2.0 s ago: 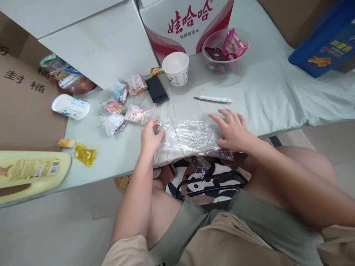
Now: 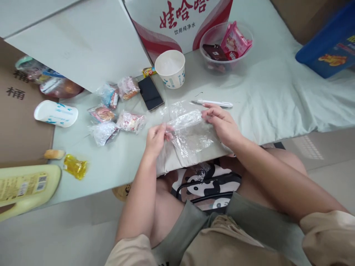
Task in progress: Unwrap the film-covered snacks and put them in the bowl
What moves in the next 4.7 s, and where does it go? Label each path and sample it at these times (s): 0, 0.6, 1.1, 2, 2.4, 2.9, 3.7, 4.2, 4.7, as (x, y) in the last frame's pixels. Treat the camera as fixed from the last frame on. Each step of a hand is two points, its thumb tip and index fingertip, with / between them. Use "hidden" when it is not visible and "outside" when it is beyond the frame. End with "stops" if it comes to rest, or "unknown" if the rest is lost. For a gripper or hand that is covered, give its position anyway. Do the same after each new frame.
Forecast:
clear plastic film: (187, 127) (182, 131) (179, 137) (187, 130) (190, 134) (189, 125) (190, 143) (189, 137) (189, 131)
left hand: (168, 124)/(172, 132) (176, 132)/(176, 131) (172, 137)/(161, 113) (174, 130)/(172, 125) (165, 128)/(168, 131) (176, 134)/(167, 120) (180, 134)/(175, 123) (185, 132)/(182, 127) (186, 136)/(178, 123)
right hand: (208, 121)/(201, 116) (194, 139)/(194, 141) (196, 133)/(193, 113) (197, 126)/(198, 122) (206, 115)/(206, 126) (200, 124)/(204, 104) (187, 145)/(188, 142) (192, 132)/(190, 127) (191, 136)/(193, 118)

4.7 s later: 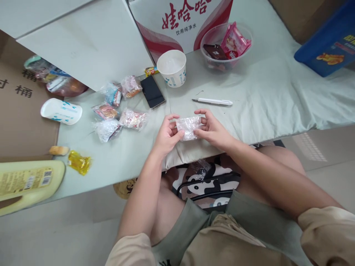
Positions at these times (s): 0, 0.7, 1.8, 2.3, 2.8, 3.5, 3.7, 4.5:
clear plastic film: (189, 128) (205, 117) hidden hidden hidden hidden hidden hidden
red and cream snack packet: (132, 119) (132, 119) (132, 119) (132, 119) (133, 126) (143, 118) (175, 104) (193, 122)
clear plastic film: (134, 119) (134, 119) (134, 119) (134, 119) (134, 126) (143, 118) (175, 104) (193, 122)
left hand: (186, 132)/(179, 120) (187, 126)/(185, 126) (181, 128)/(187, 133) (183, 132)/(189, 137) (188, 136)/(193, 140) (187, 140)/(191, 145) (188, 141)/(189, 148) (195, 123)/(188, 112)
right hand: (191, 132)/(193, 116) (207, 121)/(211, 121) unknown

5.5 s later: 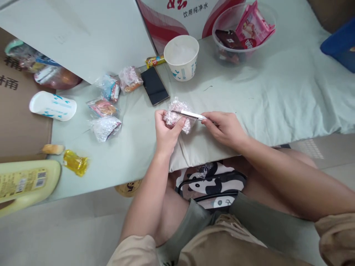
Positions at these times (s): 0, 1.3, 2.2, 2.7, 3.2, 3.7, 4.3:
red and cream snack packet: (179, 117) (184, 122) (193, 123) (195, 126) (195, 126) (192, 125) (193, 128)
clear plastic film: (179, 116) (193, 124) (187, 121) (196, 120) (189, 121) (184, 120) (186, 126)
white utility knife: (190, 115) (205, 109) stops
left hand: (187, 117)/(168, 118) (187, 124)/(173, 110) (157, 111)/(156, 120) (178, 122)/(169, 111) (166, 113)/(163, 121) (149, 107)/(154, 119) (150, 106)/(154, 117)
right hand: (203, 121)/(197, 122) (213, 128)/(203, 120) (220, 110)/(218, 111) (238, 90)/(235, 85) (213, 121)/(207, 118) (216, 119)/(214, 122) (209, 154)/(194, 144)

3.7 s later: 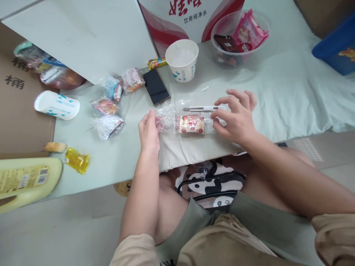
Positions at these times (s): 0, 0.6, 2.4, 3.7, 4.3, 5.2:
red and cream snack packet: (192, 124) (193, 127) (237, 27) stops
clear plastic film: (184, 119) (186, 124) (200, 128) (194, 130) (191, 127) (192, 137)
left hand: (151, 106)/(155, 118) (152, 104)/(155, 116) (163, 105)/(164, 118) (161, 122)/(158, 132) (160, 122)/(156, 129) (162, 128)/(157, 120)
right hand: (215, 118)/(212, 120) (208, 151)/(193, 142) (223, 46)/(218, 47) (227, 142)/(228, 145) (224, 110)/(222, 116) (221, 129)/(211, 111)

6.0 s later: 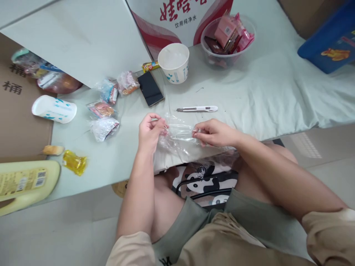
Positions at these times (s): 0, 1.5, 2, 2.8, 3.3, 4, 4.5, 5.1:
clear plastic film: (186, 138) (183, 137) (183, 137) (181, 138) (180, 135) (182, 128) (185, 125) (173, 118)
left hand: (167, 118)/(159, 120) (156, 125)/(156, 128) (157, 127)/(156, 132) (150, 121)/(140, 119) (165, 127)/(157, 123) (175, 129)/(173, 125) (162, 127)/(164, 126) (157, 124)/(157, 123)
right hand: (193, 136)/(195, 141) (195, 130)/(197, 134) (194, 130)/(196, 136) (194, 129)/(197, 134) (192, 125)/(190, 127) (197, 127)/(191, 121) (205, 122)/(201, 114) (196, 131)/(191, 132)

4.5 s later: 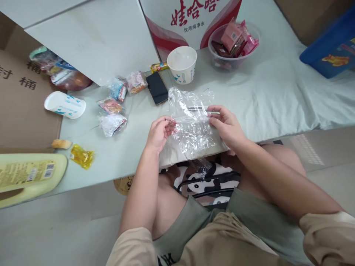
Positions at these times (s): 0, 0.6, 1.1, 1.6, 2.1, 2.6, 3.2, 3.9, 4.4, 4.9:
clear plastic film: (191, 122) (180, 116) (183, 119) (185, 117) (182, 120) (182, 120) (184, 121) (181, 121) (181, 121) (183, 123)
left hand: (170, 123)/(172, 123) (165, 120)/(165, 119) (166, 119)/(165, 121) (167, 118)/(165, 122) (161, 118)/(160, 121) (162, 119)/(161, 121) (165, 117)/(163, 121) (158, 116)/(158, 121) (161, 118)/(160, 123) (160, 117)/(160, 124)
right hand: (210, 120)/(207, 112) (201, 129)/(197, 130) (210, 117)/(208, 115) (207, 124)/(210, 115) (208, 115)/(211, 116) (205, 114)/(209, 116) (208, 112)/(216, 112) (214, 106)/(216, 113) (205, 117)/(205, 124) (208, 119)/(211, 114)

